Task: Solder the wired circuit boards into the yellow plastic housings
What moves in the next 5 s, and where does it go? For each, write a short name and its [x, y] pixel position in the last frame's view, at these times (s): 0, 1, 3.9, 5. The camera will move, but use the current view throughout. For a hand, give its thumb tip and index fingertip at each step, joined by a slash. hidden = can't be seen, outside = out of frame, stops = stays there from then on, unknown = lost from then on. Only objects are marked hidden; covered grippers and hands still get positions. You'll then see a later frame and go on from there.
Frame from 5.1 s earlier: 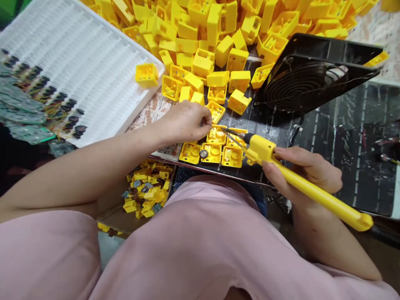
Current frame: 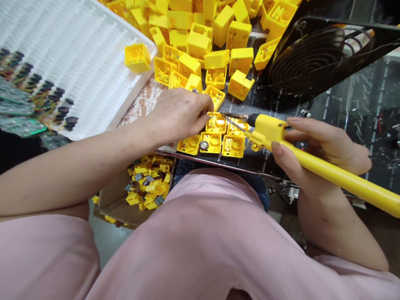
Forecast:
yellow soldering gun: [294, 154] [287, 161] [325, 162] outside
wired circuit board with round buzzer: [204, 142] [206, 137] [191, 112] [191, 112]
wired circuit board with round buzzer: hidden hidden [166, 94] [252, 148]
left hand: [206, 113]/[211, 113] [206, 115]/[208, 118] [186, 42]/[165, 60] [276, 106]/[255, 120]
right hand: [263, 146]/[284, 118] [257, 154]/[267, 157] [297, 174]/[334, 103] [344, 170]/[399, 181]

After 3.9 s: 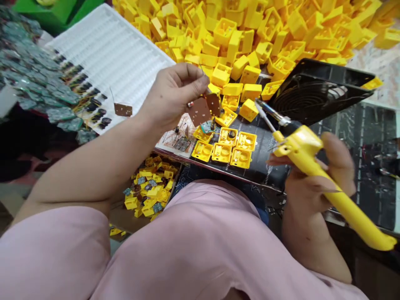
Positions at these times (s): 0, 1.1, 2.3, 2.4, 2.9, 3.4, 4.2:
yellow soldering gun: [316, 171] [391, 202] [346, 195] [320, 193] [280, 196] [288, 195] [284, 190]
wired circuit board with round buzzer: [199, 111] [296, 170] hidden hidden hidden hidden hidden
wired circuit board with round buzzer: [213, 104] hidden [271, 138] stops
left hand: [226, 84]/[200, 88] [278, 128]/[262, 136] [211, 145]/[209, 150] [211, 149]/[208, 154] [213, 149]/[207, 157] [213, 149]/[206, 158] [212, 144]/[208, 149]
right hand: [296, 179]/[320, 130] [333, 184]/[373, 192] [330, 204]/[338, 164] [304, 191]/[314, 165] [252, 185]/[263, 188] [266, 192]/[268, 194] [257, 180]/[265, 181]

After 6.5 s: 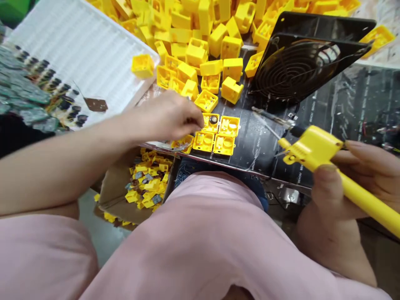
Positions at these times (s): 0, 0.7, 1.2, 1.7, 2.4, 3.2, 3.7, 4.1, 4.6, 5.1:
yellow soldering gun: [331, 171] [291, 193] [287, 190] [292, 188] [299, 186] [302, 193] [284, 196] [290, 195] [308, 182] [297, 187]
left hand: [191, 120]/[196, 126] [208, 143]/[206, 148] [209, 143]/[206, 147] [210, 143]/[207, 147] [210, 143]/[206, 146] [212, 141]/[209, 147] [213, 142]/[211, 147] [213, 142]/[211, 147] [212, 142]/[210, 146] [213, 131]/[214, 138]
right hand: [296, 162]/[337, 143] [269, 186]/[274, 186] [262, 185]/[268, 189] unknown

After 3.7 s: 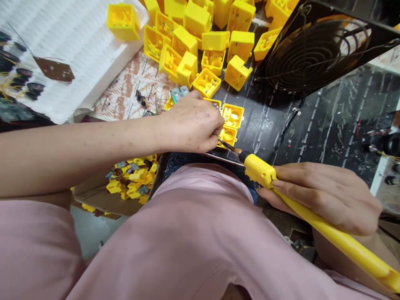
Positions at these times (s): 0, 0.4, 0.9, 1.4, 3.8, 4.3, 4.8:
yellow soldering gun: [288, 196] [293, 195] [312, 182] [300, 187] hidden [326, 150] [355, 150]
left hand: [211, 133]/[208, 139] [212, 133]/[209, 138] [211, 134]/[208, 138] [213, 120]/[212, 129] [32, 30]/[40, 60] unknown
right hand: [263, 186]/[272, 193] [268, 189]/[277, 194] [275, 178]/[302, 168] [269, 175]/[294, 158] unknown

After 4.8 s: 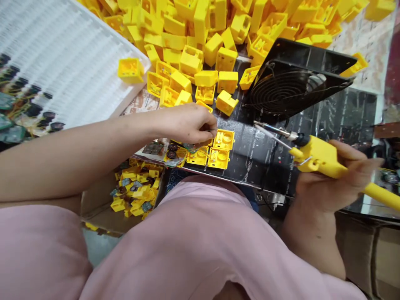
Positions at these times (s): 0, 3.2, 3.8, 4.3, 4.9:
yellow soldering gun: [334, 169] [284, 183] [296, 179] [292, 183] [284, 184]
left hand: [204, 136]/[206, 143] [210, 137]/[207, 139] [212, 136]/[212, 138] [212, 135]/[209, 145] [212, 127]/[212, 129]
right hand: [322, 152]/[310, 138] [256, 179]/[270, 184] [269, 171]/[291, 148] [262, 171]/[272, 171] [255, 169]/[265, 173]

